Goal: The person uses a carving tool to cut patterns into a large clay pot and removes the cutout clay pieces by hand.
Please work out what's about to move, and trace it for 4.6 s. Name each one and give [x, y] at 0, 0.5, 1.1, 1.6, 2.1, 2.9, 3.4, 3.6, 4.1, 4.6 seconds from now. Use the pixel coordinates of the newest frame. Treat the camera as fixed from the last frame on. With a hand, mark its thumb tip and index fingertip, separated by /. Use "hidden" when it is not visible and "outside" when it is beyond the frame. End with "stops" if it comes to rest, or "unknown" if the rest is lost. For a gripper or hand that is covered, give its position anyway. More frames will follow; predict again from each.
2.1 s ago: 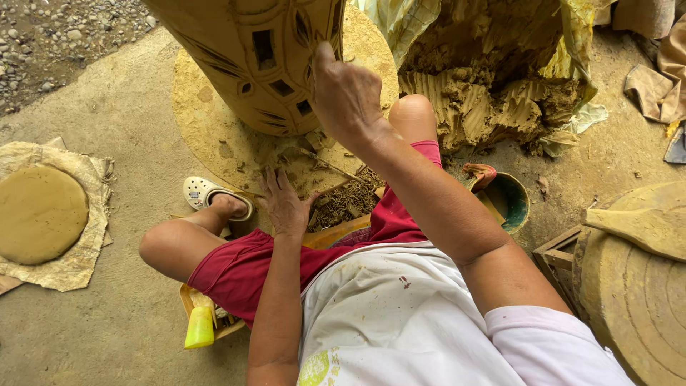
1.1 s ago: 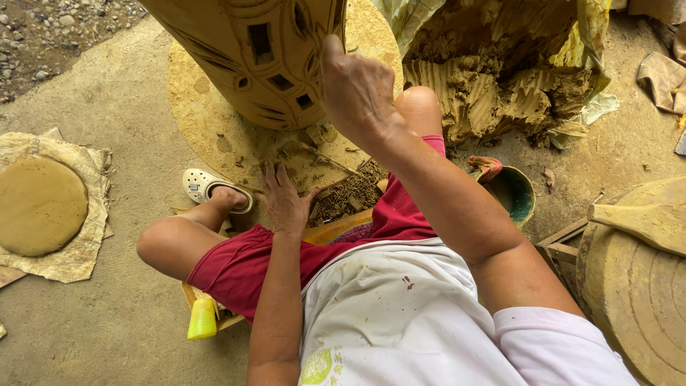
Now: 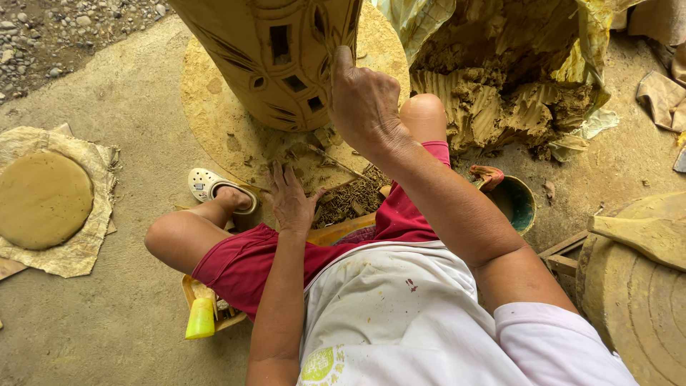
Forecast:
small metal carving knife: [336, 45] [331, 35] [341, 60] [333, 41] [323, 184] [333, 68] [321, 57] [317, 49] [324, 62] [316, 37]
left hand: [324, 192]/[286, 165] [323, 192]/[285, 165] [323, 193]/[283, 164] [321, 191]/[281, 163] [324, 187]/[322, 182] [307, 200]/[278, 169] stops
right hand: [341, 73]/[343, 73] [336, 55]/[342, 63] [347, 78]/[355, 87] [336, 54]/[345, 66] [337, 184]/[341, 181] [342, 70]/[337, 83] [330, 59]/[324, 71] [328, 50]/[325, 62] [329, 60]/[324, 70] [317, 46]/[318, 49]

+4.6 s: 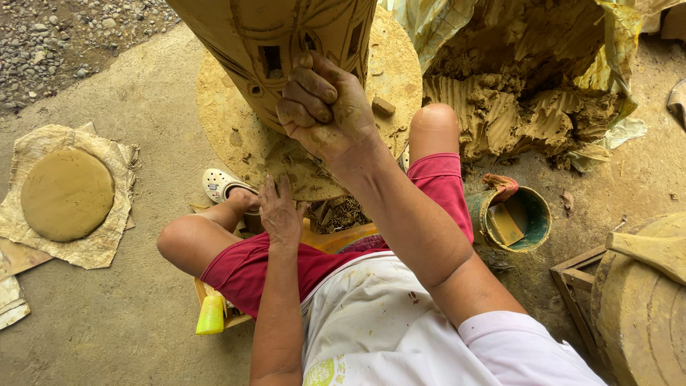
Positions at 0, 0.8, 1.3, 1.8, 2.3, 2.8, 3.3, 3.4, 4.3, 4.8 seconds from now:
small metal carving knife: [309, 51] [295, 181] [330, 73] [321, 67] [309, 37] [303, 175] [342, 82] [335, 81] [340, 69] [322, 46]
left hand: [308, 208]/[283, 177] [288, 190]/[280, 164] [312, 206]/[284, 181] [307, 208]/[284, 180] [308, 210]/[285, 180] [311, 197]/[267, 174] [316, 213]/[290, 180] stops
right hand: [310, 60]/[309, 65] [302, 198]/[305, 195] [343, 84]/[336, 100] [335, 71]/[330, 77] [325, 43]/[317, 44] [313, 182]/[317, 190] [352, 104]/[358, 107] [343, 101]/[351, 96] [338, 93]/[349, 77] [324, 63]/[332, 57]

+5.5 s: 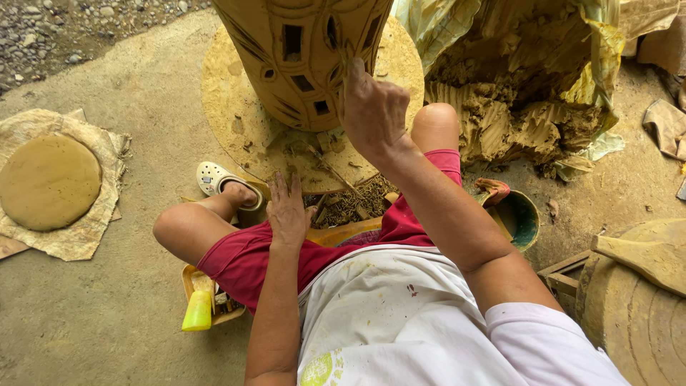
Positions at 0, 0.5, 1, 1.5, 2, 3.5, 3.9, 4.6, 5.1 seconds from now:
small metal carving knife: [346, 58] [338, 41] [343, 56] [341, 48] [335, 176] [356, 79] [358, 76] [362, 78] [352, 59]
left hand: [316, 209]/[293, 174] [315, 209]/[292, 173] [315, 210]/[293, 173] [316, 212]/[294, 175] [342, 206]/[330, 182] [334, 211]/[319, 176] [335, 211]/[319, 176] [321, 202]/[298, 171] [326, 210]/[307, 176]
right hand: [348, 74]/[353, 67] [334, 63]/[342, 63] [344, 79]/[350, 66] [343, 66]/[348, 62] [348, 178]/[345, 173] [364, 83]/[363, 90] [366, 90]/[368, 85] [373, 98]/[377, 102] [349, 81]/[357, 77]

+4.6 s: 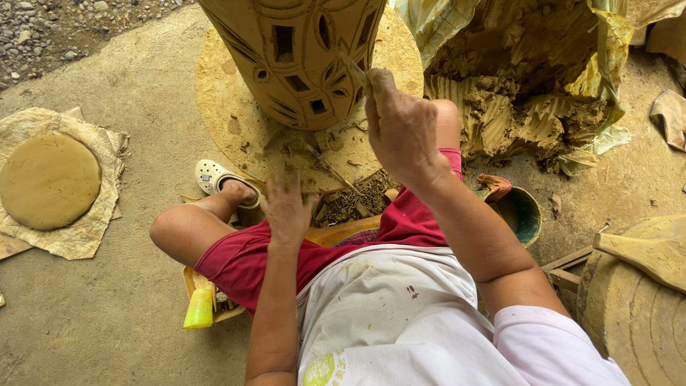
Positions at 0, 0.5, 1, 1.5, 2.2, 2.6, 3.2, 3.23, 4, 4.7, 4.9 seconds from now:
small metal carving knife: [356, 71] [347, 51] [350, 55] [342, 30] [341, 179] [347, 65] [353, 131] [346, 149] [389, 125] [365, 64] [376, 50]
left hand: [318, 197]/[295, 166] [324, 205]/[304, 172] [323, 208]/[304, 173] [323, 209]/[303, 173] [314, 187]/[314, 183] [322, 202]/[300, 171] [301, 177]/[299, 168] [308, 181]/[304, 168] [286, 175]/[270, 168] [304, 190]/[269, 162] [300, 187]/[268, 161]
right hand: [368, 92]/[372, 97] [343, 74]/[352, 69] [346, 72]/[355, 72] [338, 47]/[347, 52] [357, 171]/[358, 171] [352, 83]/[359, 81] [353, 140]/[358, 137] [350, 154]/[354, 152] [401, 139]/[395, 137] [382, 74]/[380, 69] [383, 60]/[383, 62]

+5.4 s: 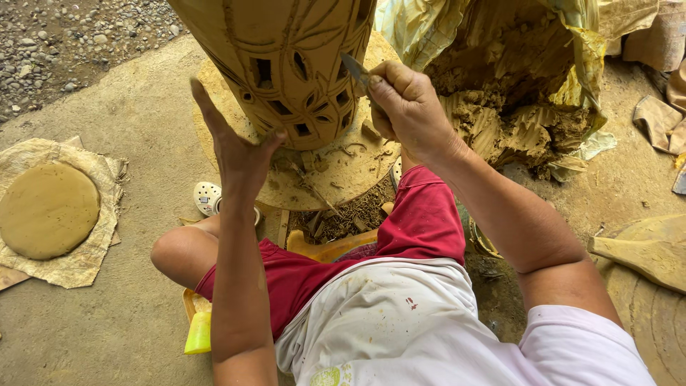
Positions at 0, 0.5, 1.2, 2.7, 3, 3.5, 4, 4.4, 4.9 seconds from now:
small metal carving knife: [359, 72] [355, 56] [356, 52] [347, 46] [346, 44] [333, 51] [331, 62] [370, 55] [368, 50]
left hand: [292, 133]/[196, 86] [300, 93]/[204, 60] [285, 100]/[178, 45] [307, 84]/[179, 31] [313, 80]/[188, 34] [320, 74]/[183, 29] [316, 80]/[185, 27] [305, 79]/[178, 24] [305, 81]/[178, 31]
right hand: [372, 77]/[366, 93] [370, 59]/[362, 81] [370, 54]/[362, 78] [346, 39]/[341, 63] [347, 39]/[346, 66] [330, 54]/[331, 69] [337, 68]/[332, 81] [384, 58]/[378, 77] [379, 49]/[373, 69]

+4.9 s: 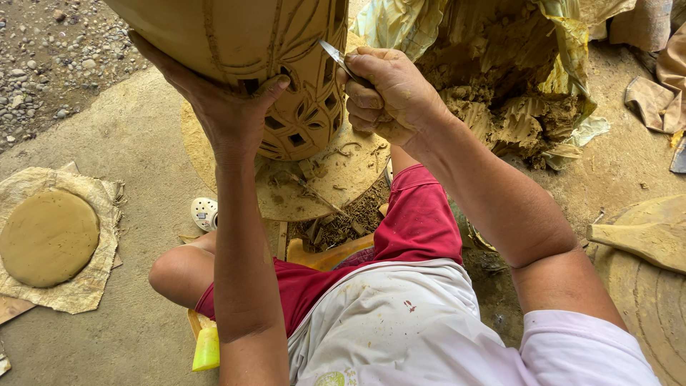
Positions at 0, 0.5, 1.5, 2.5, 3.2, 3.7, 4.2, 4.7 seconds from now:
small metal carving knife: [340, 59] [335, 58] [315, 52] [295, 66] [301, 79] [351, 99] [336, 160] [368, 67]
left hand: [283, 93]/[148, 55] [285, 89]/[147, 55] [286, 90]/[149, 54] [287, 85]/[150, 56] [287, 81]/[153, 53] [281, 126]/[202, 95] [326, 169]/[323, 165] [281, 183]/[278, 172]
right hand: [351, 57]/[347, 78] [342, 54]/[340, 74] [318, 48]/[321, 66] [298, 66]/[296, 88] [314, 83]/[313, 111] [346, 103]/[358, 104] [351, 156]/[340, 147] [378, 78]/[372, 76]

